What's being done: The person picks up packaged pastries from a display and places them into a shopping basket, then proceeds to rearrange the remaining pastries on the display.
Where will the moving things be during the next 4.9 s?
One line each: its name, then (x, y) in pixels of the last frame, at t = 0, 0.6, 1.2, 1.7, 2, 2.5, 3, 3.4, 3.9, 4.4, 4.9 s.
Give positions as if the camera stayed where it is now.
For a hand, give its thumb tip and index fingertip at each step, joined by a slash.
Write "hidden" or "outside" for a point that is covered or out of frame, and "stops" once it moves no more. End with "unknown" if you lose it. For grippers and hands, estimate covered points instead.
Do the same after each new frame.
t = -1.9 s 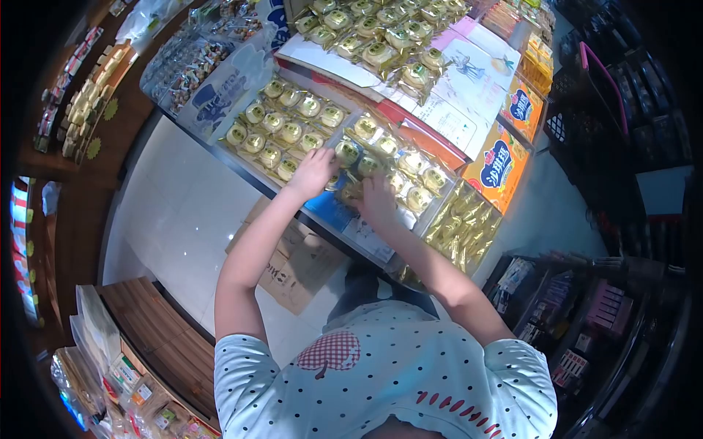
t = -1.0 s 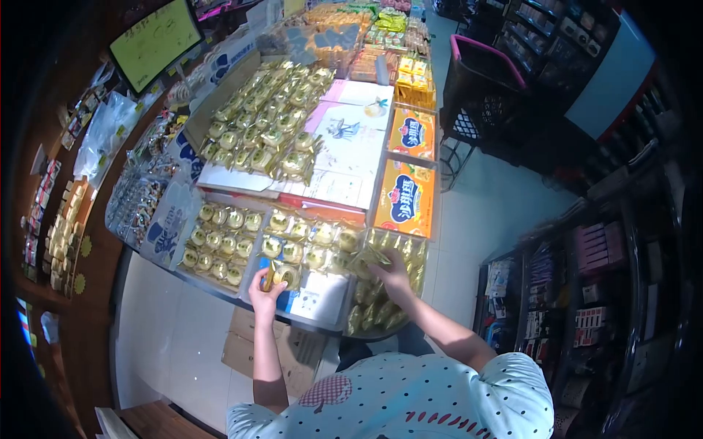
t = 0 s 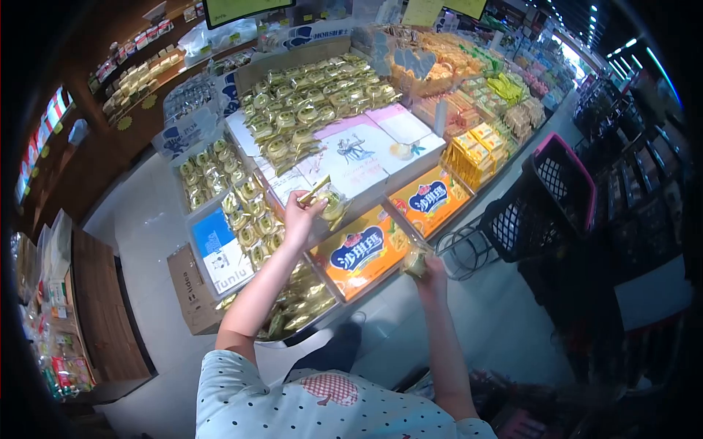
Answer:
gold-wrapped round pastry: (327, 204) (336, 126) (331, 132) (323, 134) stops
gold-wrapped round pastry: (415, 263) (394, 152) (353, 132) (342, 129) stops
gold-wrapped round pastry: (194, 191) (194, 191) (194, 191) (194, 191) (194, 191) (194, 191) (194, 191) (194, 191) (192, 189) (190, 187) (164, 194)
left hand: (323, 202)/(311, 194) (349, 129)/(340, 115) (346, 140)/(341, 131) (339, 140)/(330, 131) (361, 175)/(359, 158) (250, 288)/(250, 276) (207, 286)/(205, 279) (162, 216)/(161, 209) (190, 190)/(189, 184) (192, 194)/(189, 183) (165, 187)/(163, 187)
right hand: (428, 257)/(424, 251) (396, 146)/(400, 145) (353, 124)/(360, 122) (342, 122)/(349, 121) (359, 125)/(364, 123) (297, 201)/(298, 194) (254, 233)/(254, 225) (201, 217)/(205, 213) (194, 205)/(201, 202) (186, 209)/(197, 196) (189, 202)/(196, 186)

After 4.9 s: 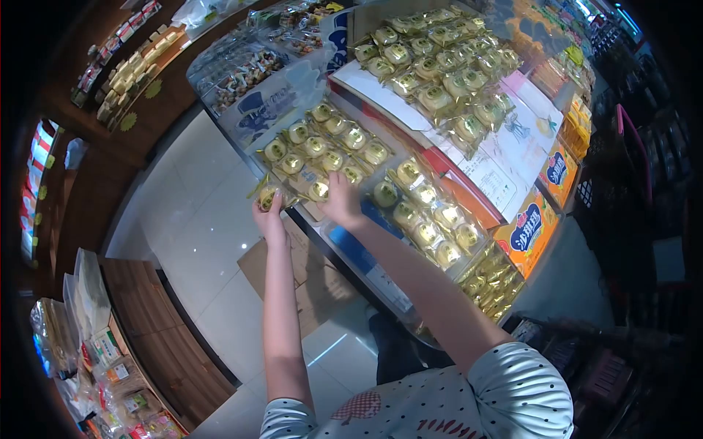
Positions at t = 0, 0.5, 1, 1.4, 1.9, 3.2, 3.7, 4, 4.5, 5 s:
gold-wrapped round pastry: (268, 198) (385, 210) (484, 180) (485, 167) (494, 164) stops
gold-wrapped round pastry: (319, 190) (495, 196) (516, 163) (491, 146) (507, 148) stops
gold-wrapped round pastry: (291, 164) (291, 164) (291, 164) (291, 164) (291, 164) (291, 164) (301, 169) (286, 164) (421, 184) (526, 137)
gold-wrapped round pastry: (353, 173) (353, 173) (353, 173) (353, 173) (353, 173) (345, 175) (339, 168) (386, 195) (546, 190) (541, 132)
left hand: (278, 189)/(266, 188) (396, 216)/(382, 202) (509, 187)/(480, 182) (506, 173)/(489, 180) (505, 182)/(488, 187) (293, 166)/(285, 156) (308, 170)/(290, 160) (296, 168)/(275, 163) (447, 183)/(422, 179) (544, 141)/(521, 127)
right hand: (322, 203)/(332, 177) (505, 210)/(500, 184) (534, 175)/(525, 152) (509, 154)/(508, 138) (531, 155)/(530, 146) (350, 178)/(356, 163) (339, 187)/(349, 167) (391, 205)/(396, 185) (559, 189)/(554, 181) (549, 127)/(545, 123)

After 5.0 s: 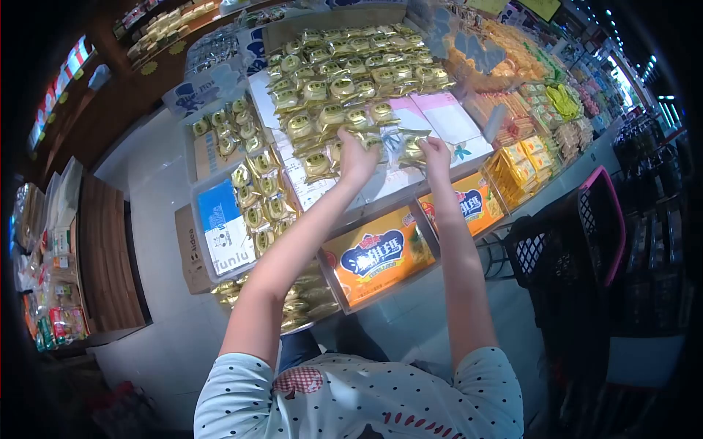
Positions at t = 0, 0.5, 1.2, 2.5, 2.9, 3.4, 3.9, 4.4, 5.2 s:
gold-wrapped round pastry: (413, 148) (402, 141) stops
gold-wrapped round pastry: (227, 145) (227, 145) (227, 145) (227, 148) (214, 144) (228, 157) (357, 106) (361, 101) hidden
gold-wrapped round pastry: (253, 144) (253, 144) (253, 144) (242, 144) (228, 132) (345, 190) (411, 122) (397, 96) (391, 101)
left hand: (374, 146)/(343, 128) (383, 153)/(380, 138) (257, 204)/(262, 191) (225, 153)/(218, 151) (213, 144)/(206, 142) (216, 162)/(217, 155) (355, 109)/(338, 104) (367, 107)/(359, 98) (353, 161)/(349, 157)
right hand: (420, 141)/(424, 139) (411, 134)/(418, 134) (317, 138)/(321, 133) (238, 150)/(248, 137) (224, 145)/(234, 131) (350, 189)/(364, 181) (416, 117)/(428, 112) (386, 93)/(397, 93) (383, 105)/(393, 103)

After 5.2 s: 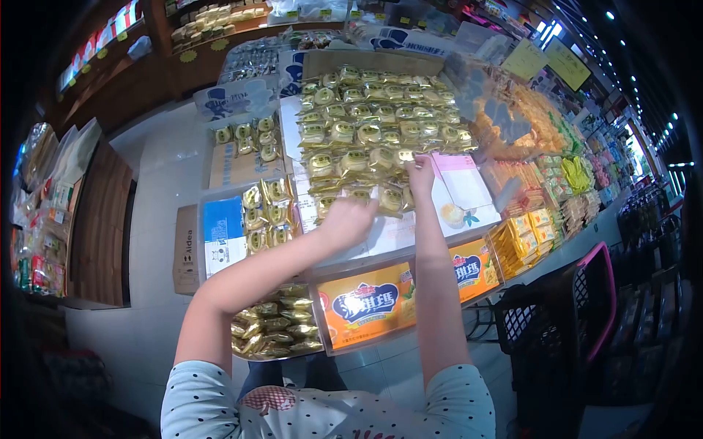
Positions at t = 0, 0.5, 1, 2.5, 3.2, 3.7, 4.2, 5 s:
gold-wrapped round pastry: (246, 145) (246, 145) (246, 145) (211, 174) (350, 285) (444, 187) (423, 159) (421, 164)
gold-wrapped round pastry: (268, 153) (268, 153) (268, 153) (268, 246) (470, 364) (483, 244) (454, 176) (441, 164)
left hand: (367, 215)/(364, 211) (182, 211)/(184, 207) (211, 153)/(211, 144) (210, 174)/(204, 173) (353, 297)/(348, 279) (449, 196)/(436, 173) (440, 167)/(439, 154) (457, 227)/(462, 212)
right hand: (405, 161)/(416, 160) (414, 167)/(431, 168) (232, 167)/(239, 160) (270, 246)/(272, 234) (482, 365)/(479, 354) (497, 241)/(498, 236) (462, 170)/(471, 168) (466, 166)/(469, 164)

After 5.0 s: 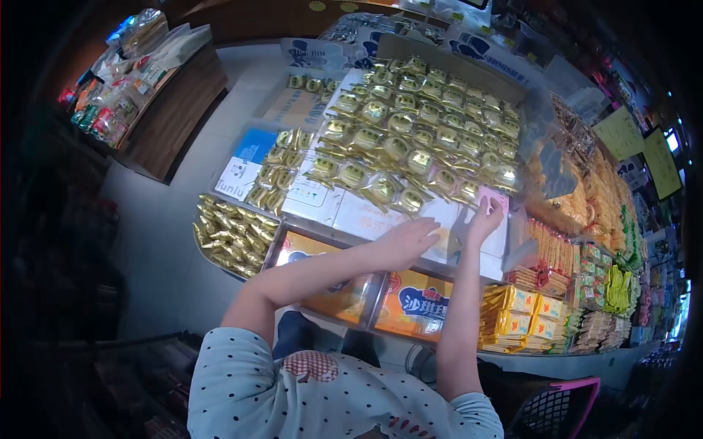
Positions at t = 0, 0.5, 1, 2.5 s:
left hand: (421, 246)/(434, 233) (167, 223)/(167, 216) (152, 214)/(152, 209) (291, 82)/(291, 71)
right hand: (483, 197)/(489, 198) (281, 198)/(285, 194) (239, 174)/(242, 172) (317, 99)/(331, 105)

